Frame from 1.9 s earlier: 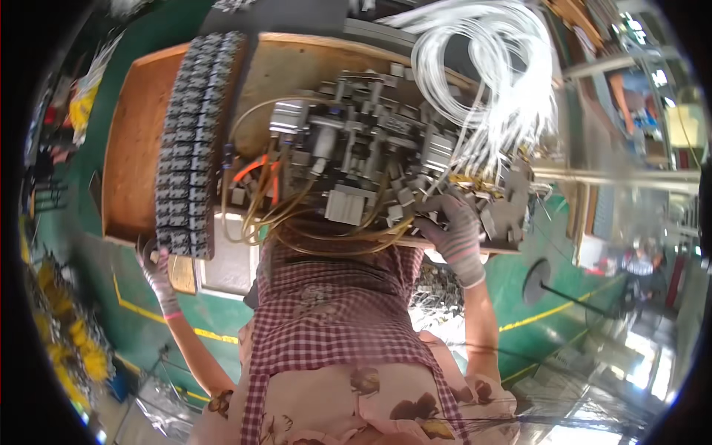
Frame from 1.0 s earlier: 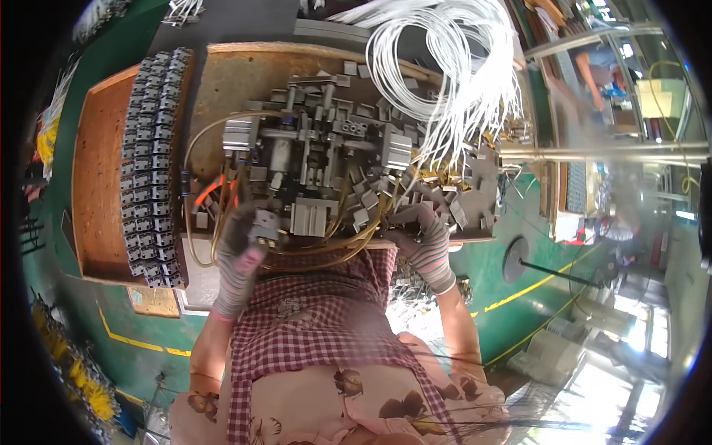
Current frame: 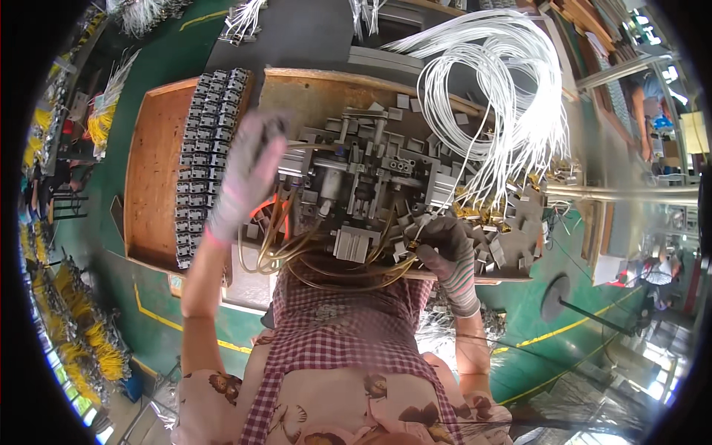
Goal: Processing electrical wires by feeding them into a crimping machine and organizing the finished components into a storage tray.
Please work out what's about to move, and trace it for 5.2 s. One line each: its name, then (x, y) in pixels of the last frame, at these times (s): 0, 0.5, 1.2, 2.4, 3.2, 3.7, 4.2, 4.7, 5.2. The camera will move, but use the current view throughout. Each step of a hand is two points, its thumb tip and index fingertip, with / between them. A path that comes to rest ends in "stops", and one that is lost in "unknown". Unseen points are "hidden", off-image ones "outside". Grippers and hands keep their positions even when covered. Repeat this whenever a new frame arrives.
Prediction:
grey switch housing: (275, 129) (271, 107) (273, 114) stops
white wire with brass terminal: (449, 198) (435, 200) (426, 200) (440, 189) (439, 181) (442, 184) hidden hidden hidden
left hand: (281, 138)/(286, 117) (268, 129)/(278, 91) (366, 227)/(390, 244) (350, 223)/(378, 223) (364, 175)/(397, 201) (392, 180)/(401, 192) (406, 193)/(425, 218) (493, 249)/(503, 223) (459, 263)/(470, 232)
right hand: (417, 248)/(428, 229) (399, 252)/(409, 218) (387, 251)/(397, 220) (380, 246)/(380, 236) (372, 247)/(366, 231) (375, 242)/(374, 234) (484, 227)/(483, 218) (506, 238)/(509, 224) (500, 248)/(488, 231)

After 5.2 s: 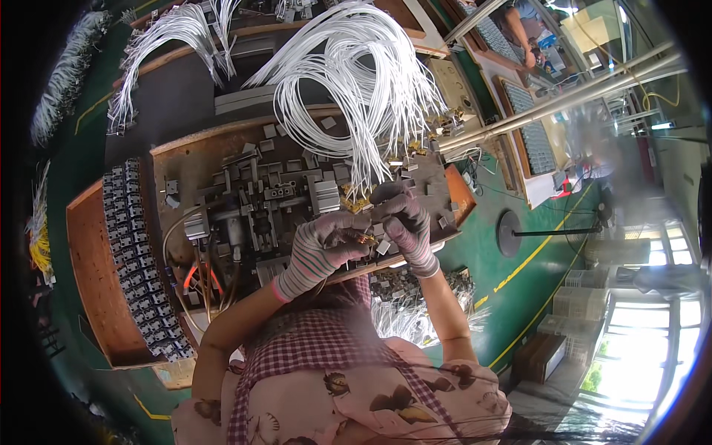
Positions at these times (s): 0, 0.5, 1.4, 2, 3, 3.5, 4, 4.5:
coiled bundle of white wires: (337, 111) (337, 113) (341, 104) (341, 109) (325, 116) (319, 112) stops
left hand: (363, 254)/(361, 223) (366, 255)/(358, 237) (364, 220)/(373, 180) (300, 133)/(296, 82) (308, 157)/(306, 123) (285, 149)/(283, 119) (299, 155)/(296, 129) (251, 101)/(227, 80)
right hand: (386, 227)/(375, 216) (374, 230)/(361, 219) (368, 94)/(367, 72) (357, 146)/(336, 137) (316, 40)/(311, 38) (324, 29)/(330, 3) (288, 28)/(297, 20) (259, 19)/(270, 21)

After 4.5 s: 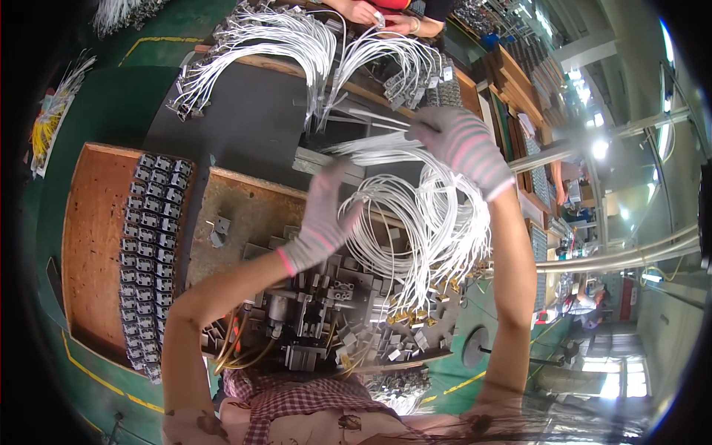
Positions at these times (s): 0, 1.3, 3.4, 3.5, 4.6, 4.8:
left hand: (364, 202)/(349, 162) (354, 150)/(364, 137) (242, 349)/(242, 351) (238, 351)/(238, 353) (358, 405)/(370, 394) (379, 367)/(402, 342)
right hand: (413, 126)/(417, 129) (448, 144)/(456, 128) (360, 370)/(353, 363) (362, 377)/(355, 370) (374, 358)/(385, 344) (366, 354)/(374, 346)

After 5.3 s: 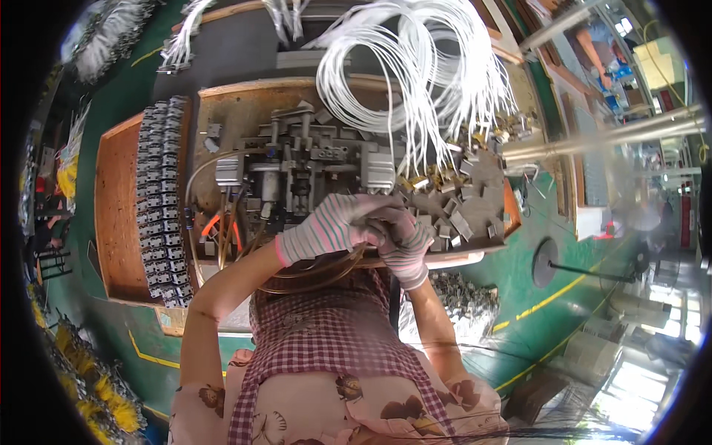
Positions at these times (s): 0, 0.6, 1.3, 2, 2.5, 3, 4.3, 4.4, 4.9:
grey switch housing: (214, 130) (214, 130) (216, 138) (215, 161) (273, 185) (291, 205) (318, 213) (316, 216) (324, 231)
small grey cover: (211, 146) (211, 146) (236, 148) (271, 153) (309, 197) (309, 215) hidden hidden hidden
long flat black tool: (394, 298) (394, 298) (394, 298) hidden hidden hidden hidden hidden (403, 256)
left hand: (375, 241)/(400, 198) (206, 158)/(215, 115) (222, 159)/(224, 126) (246, 172)/(248, 118) (281, 204)/(268, 180) (284, 220)/(286, 208) (320, 233)/(322, 183) (319, 235)/(323, 184) (334, 259)/(334, 209)
right hand: (368, 228)/(375, 215) (397, 176)/(386, 154) (256, 134)/(251, 125) (269, 164)/(273, 135) (313, 209)/(309, 180) (321, 227)/(308, 208) (325, 223)/(331, 210) (326, 224)/(332, 212) (395, 302)/(400, 284)

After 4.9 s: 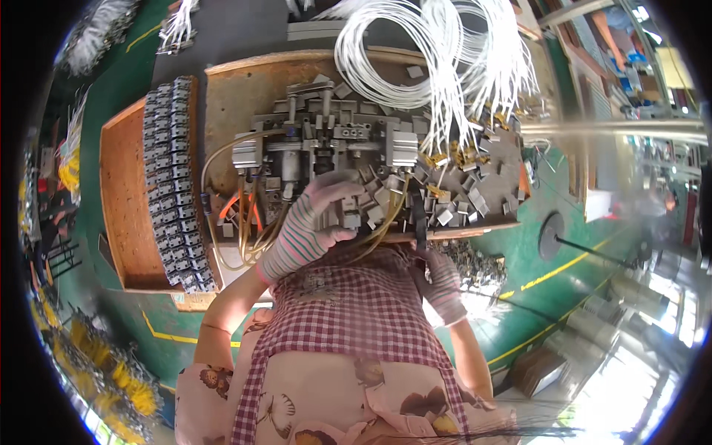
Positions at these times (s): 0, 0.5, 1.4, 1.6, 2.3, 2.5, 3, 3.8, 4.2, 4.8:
grey switch housing: (350, 214) (346, 215) (314, 198) (319, 201) (325, 206) (327, 212) (327, 209) (328, 210) (324, 192) (322, 162)
white wire with brass terminal: hidden hidden (366, 91) (368, 92) (377, 97) (375, 97) (377, 97) (369, 93) (362, 82) (343, 71)
left hand: (359, 240)/(358, 188) (354, 242)/(347, 187) (319, 230)/(318, 156) (327, 235)/(322, 158) (333, 239)/(320, 160) (328, 240)/(328, 163) (333, 242)/(316, 153) (337, 235)/(328, 190) (334, 191)/(328, 168) (303, 189)/(320, 169)
right hand: (412, 274)/(417, 257) (433, 203)/(445, 175) (334, 216)/(343, 175) (336, 218)/(344, 175) (344, 219)/(349, 176) (347, 224)/(349, 180) (348, 221)/(350, 179) (351, 242)/(341, 177) (333, 213)/(338, 163) (325, 180)/(330, 142)

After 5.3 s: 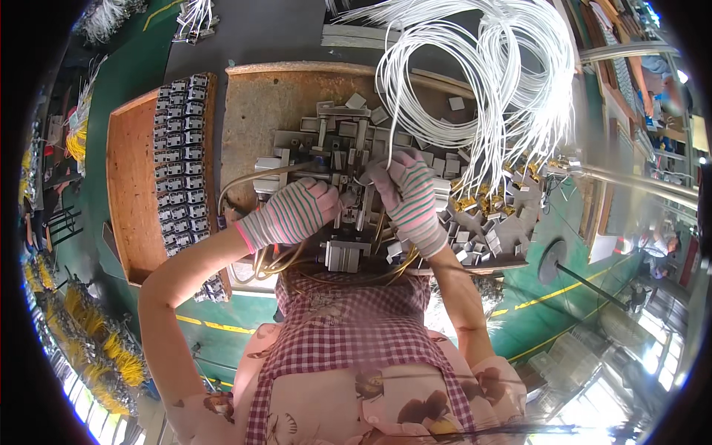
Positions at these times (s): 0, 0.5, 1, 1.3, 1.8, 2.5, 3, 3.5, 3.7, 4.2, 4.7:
grey switch housing: (349, 200) (356, 205) (356, 205) (352, 192) (313, 161) (278, 132) (278, 132) (264, 61) (261, 35) (236, 66) (236, 66)
white wire with brass terminal: (393, 111) (404, 127) (404, 127) (368, 98) (353, 29) (350, 63) (339, 70) (331, 10) (324, 24) (314, 39) (314, 39)
white wire with brass terminal: hidden hidden hidden hidden (486, 212) (502, 197) (426, 169) (440, 155) (444, 152) (465, 171) (467, 171)
left hand: (321, 216)/(344, 197) (304, 192)/(317, 161) (321, 215)/(320, 185) (358, 189)/(353, 174) (327, 112)/(323, 77) (488, 188)/(487, 138) (428, 82)/(419, 63) (280, 60)/(279, 56) (261, 57)/(263, 34) (153, 245)/(147, 240) (185, 280)/(171, 276)
right hand: (377, 171)/(379, 174) (409, 184)/(422, 156) (460, 188)/(476, 181) (470, 177)/(477, 175) (477, 241)/(476, 228) (500, 223)/(494, 198) (408, 243)/(409, 213) (421, 236)/(418, 224) (429, 230)/(426, 218) (443, 230)/(446, 219) (444, 236)/(452, 204)

